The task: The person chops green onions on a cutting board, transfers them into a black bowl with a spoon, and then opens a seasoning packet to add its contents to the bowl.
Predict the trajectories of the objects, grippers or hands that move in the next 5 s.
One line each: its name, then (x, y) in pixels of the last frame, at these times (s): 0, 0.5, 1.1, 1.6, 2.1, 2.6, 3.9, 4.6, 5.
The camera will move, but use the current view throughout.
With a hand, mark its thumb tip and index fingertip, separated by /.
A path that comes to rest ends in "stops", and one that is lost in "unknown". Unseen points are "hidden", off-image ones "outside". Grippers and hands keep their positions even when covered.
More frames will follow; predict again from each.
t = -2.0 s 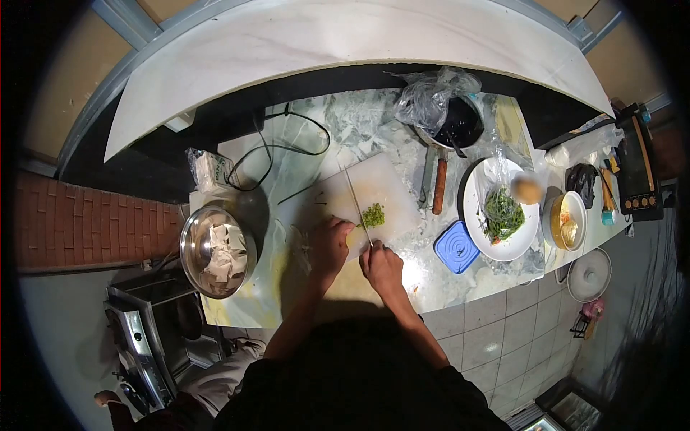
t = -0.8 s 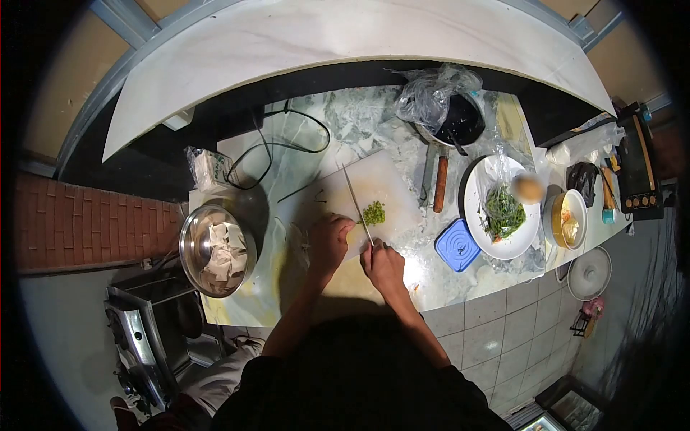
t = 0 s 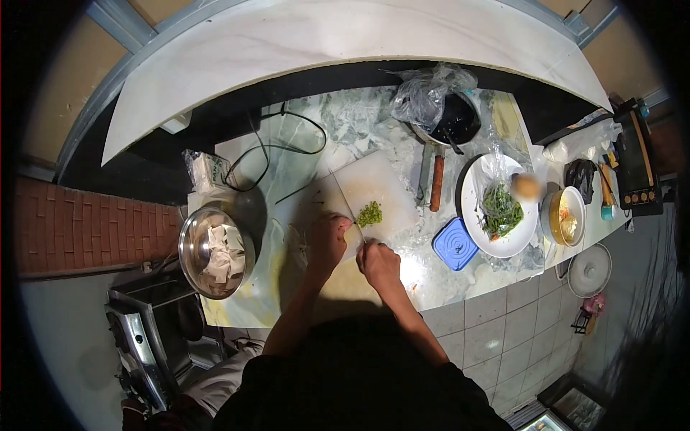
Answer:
kitchen knife: (351, 214) (356, 208) (353, 212) (351, 214) (353, 212) (362, 207) (393, 213) (413, 235) (413, 235)
left hand: (344, 228)/(349, 225) (344, 228)/(348, 225) (345, 228)/(350, 224) (344, 227)/(349, 223) (316, 214)/(316, 209) (317, 205)/(313, 194) (308, 206)/(307, 193) (400, 231)/(403, 228) (443, 140)/(440, 134)
right hand: (363, 248)/(371, 251) (366, 246)/(373, 249) (364, 247)/(371, 249) (362, 248)/(371, 250) (364, 247)/(372, 249) (368, 244)/(374, 245) (400, 247)/(409, 251) (462, 174)/(465, 183) (465, 146)/(463, 154)

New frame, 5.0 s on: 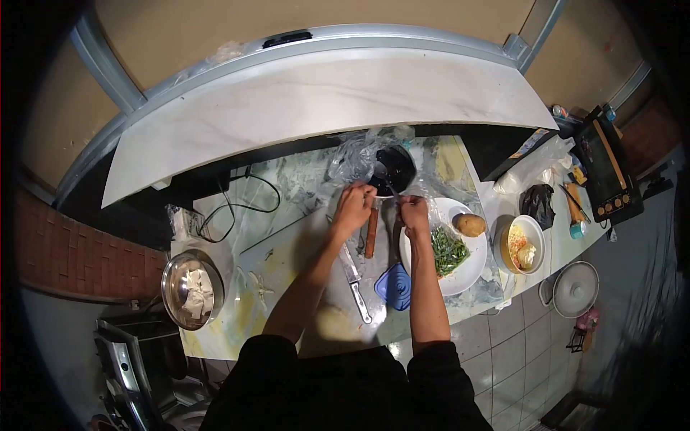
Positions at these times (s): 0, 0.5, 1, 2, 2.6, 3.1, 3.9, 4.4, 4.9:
black square bowl: (389, 169) (382, 170) (384, 174) (333, 253) (296, 322) (328, 317) (334, 310) (324, 311) (327, 319)
metal spoon: (392, 190) (404, 176) (394, 182) (359, 260) (319, 325) (338, 321) (349, 309) (341, 315) (352, 315)
green onion scrap: (272, 252) (272, 252) (272, 252) (272, 252) (272, 252) (272, 252) (272, 254) (287, 254) (425, 248)
left hand: (374, 193)/(372, 188) (363, 173)/(356, 156) (356, 165)/(355, 157) (299, 243)/(303, 230) (272, 297)/(274, 295) (301, 300)/(301, 295) (268, 260)/(266, 257) (280, 258)/(282, 259) (419, 254)/(420, 248)
right hand: (401, 196)/(399, 203) (419, 185)/(423, 187) (408, 188)/(415, 187) (384, 287)/(377, 263) (340, 338)/(341, 339) (362, 325)/(361, 331) (355, 304)/(365, 302) (348, 312)/(356, 302) (349, 313)/(355, 307)

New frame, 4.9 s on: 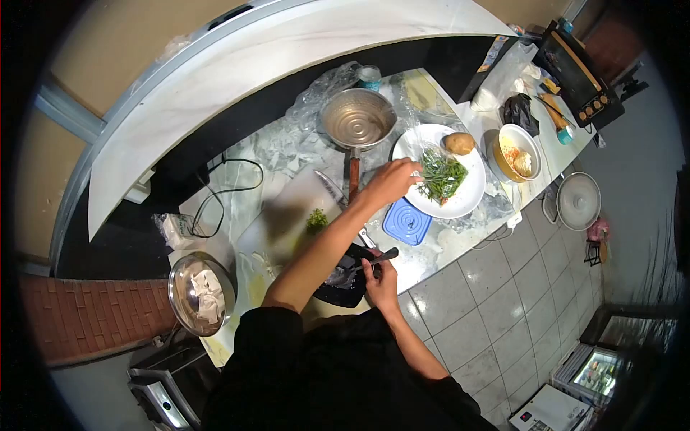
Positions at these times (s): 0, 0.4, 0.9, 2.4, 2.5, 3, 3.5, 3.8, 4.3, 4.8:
white cutting board: (294, 221) (294, 221) (294, 221) (302, 224) (306, 223) (311, 226) (307, 230) (305, 232) (302, 236) (278, 229)
black square bowl: (345, 276) (337, 271) (344, 269) (382, 248) (383, 248) (359, 247) (341, 245) (339, 247) (354, 256) (348, 247)
metal spoon: (369, 263) (359, 263) (368, 260) (396, 250) (399, 250) (378, 244) (359, 241) (359, 243) (381, 246) (374, 241)
chopped green onions: (316, 221) (316, 221) (316, 221) (316, 221) (316, 221) (316, 221) (316, 221) (316, 221) (312, 223) (282, 213)
left hand: (418, 178)/(417, 173) (295, 254)/(293, 255) (314, 276)/(313, 265) (255, 236)/(237, 232) (257, 233)/(242, 228) (264, 230)/(249, 228) (276, 221)/(266, 225) (273, 224)/(265, 230) (261, 227)/(261, 236) (230, 224)/(233, 231)
right hand: (365, 262)/(369, 254) (364, 260)/(370, 251) (374, 253)/(377, 244) (402, 246)/(392, 242) (402, 246)/(389, 242) (390, 236)/(386, 232) (368, 230)/(362, 230) (367, 230)/(360, 230) (383, 235)/(391, 232) (377, 231)/(379, 231)

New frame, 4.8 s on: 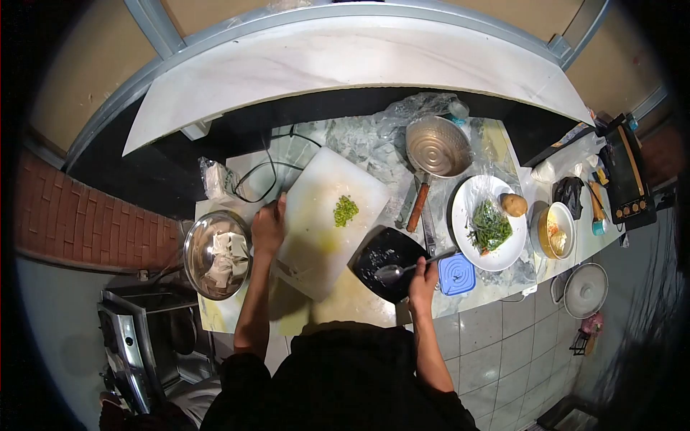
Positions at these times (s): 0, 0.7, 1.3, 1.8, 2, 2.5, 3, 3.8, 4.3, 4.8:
white cutting board: (327, 222) (327, 218) (331, 219) (330, 220) (330, 219) (331, 217) (338, 216) (321, 210) (329, 214) (323, 207)
black square bowl: (389, 264) (379, 253) (382, 253) stops
metal spoon: (413, 266) (396, 246) (395, 244) (414, 256) (408, 236) (406, 216) (401, 222) (424, 236) (390, 212) (419, 231)
chopped green onions: (345, 210) (358, 224) (360, 227) (353, 224) (351, 223) (348, 222) (380, 252) (382, 244) stops
left hand: (285, 199)/(283, 207) (287, 195)/(278, 209) (292, 193)/(280, 205) (289, 191)/(278, 202) (290, 190)/(280, 203) (290, 190)/(279, 202) (297, 189)/(285, 202) (280, 182)/(273, 196) (286, 185)/(280, 197) (281, 178)/(276, 193)
right hand: (421, 258)/(420, 259) (403, 240)/(406, 235) (408, 245)/(408, 242) (441, 255)/(430, 257) (442, 238)/(428, 240) (434, 201)/(424, 209) (425, 202)/(418, 213) (453, 221)/(443, 231) (416, 195)/(409, 206) (446, 215)/(436, 224)

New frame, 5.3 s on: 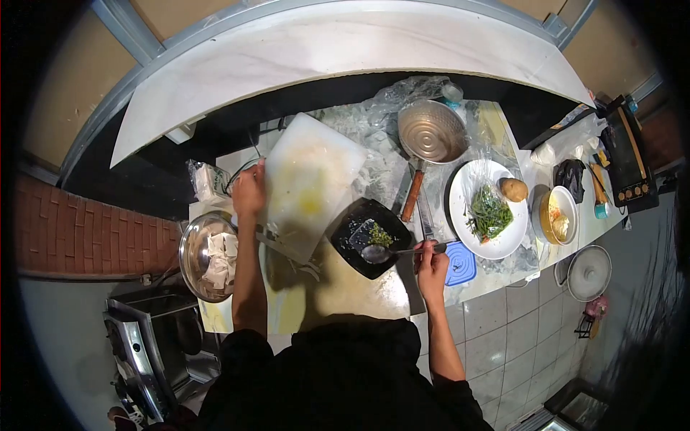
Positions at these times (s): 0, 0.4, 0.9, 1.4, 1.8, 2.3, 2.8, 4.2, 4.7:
white cutting board: (307, 187) (325, 205) (340, 205) (335, 210) stops
black square bowl: (371, 238) (371, 238) (371, 238) (371, 238) (378, 267) (374, 275) (368, 262) (258, 240) (257, 242)
metal spoon: (401, 252) (420, 263) (423, 232) (373, 197) (353, 189) (355, 190) (355, 190) (361, 182) (381, 187)
chopped green onions: (378, 236) (378, 236) (378, 236) (378, 236) (378, 236) (381, 276) (375, 267) (275, 241) (275, 240)
left hand: (263, 161)/(262, 168) (295, 170)/(288, 180) (320, 169)/(312, 175) (308, 181)/(302, 171) (351, 257)/(346, 246) (347, 263)/(347, 245) (356, 264)/(350, 243) (275, 248)/(292, 232) (258, 256)/(275, 238)
right hand: (427, 243)/(417, 252) (446, 251)/(434, 261) (464, 238)/(448, 234) (397, 199)/(390, 195) (384, 196)/(380, 188) (435, 233)/(436, 234) (405, 246)/(412, 252) (370, 204)/(375, 192) (386, 203)/(384, 197)

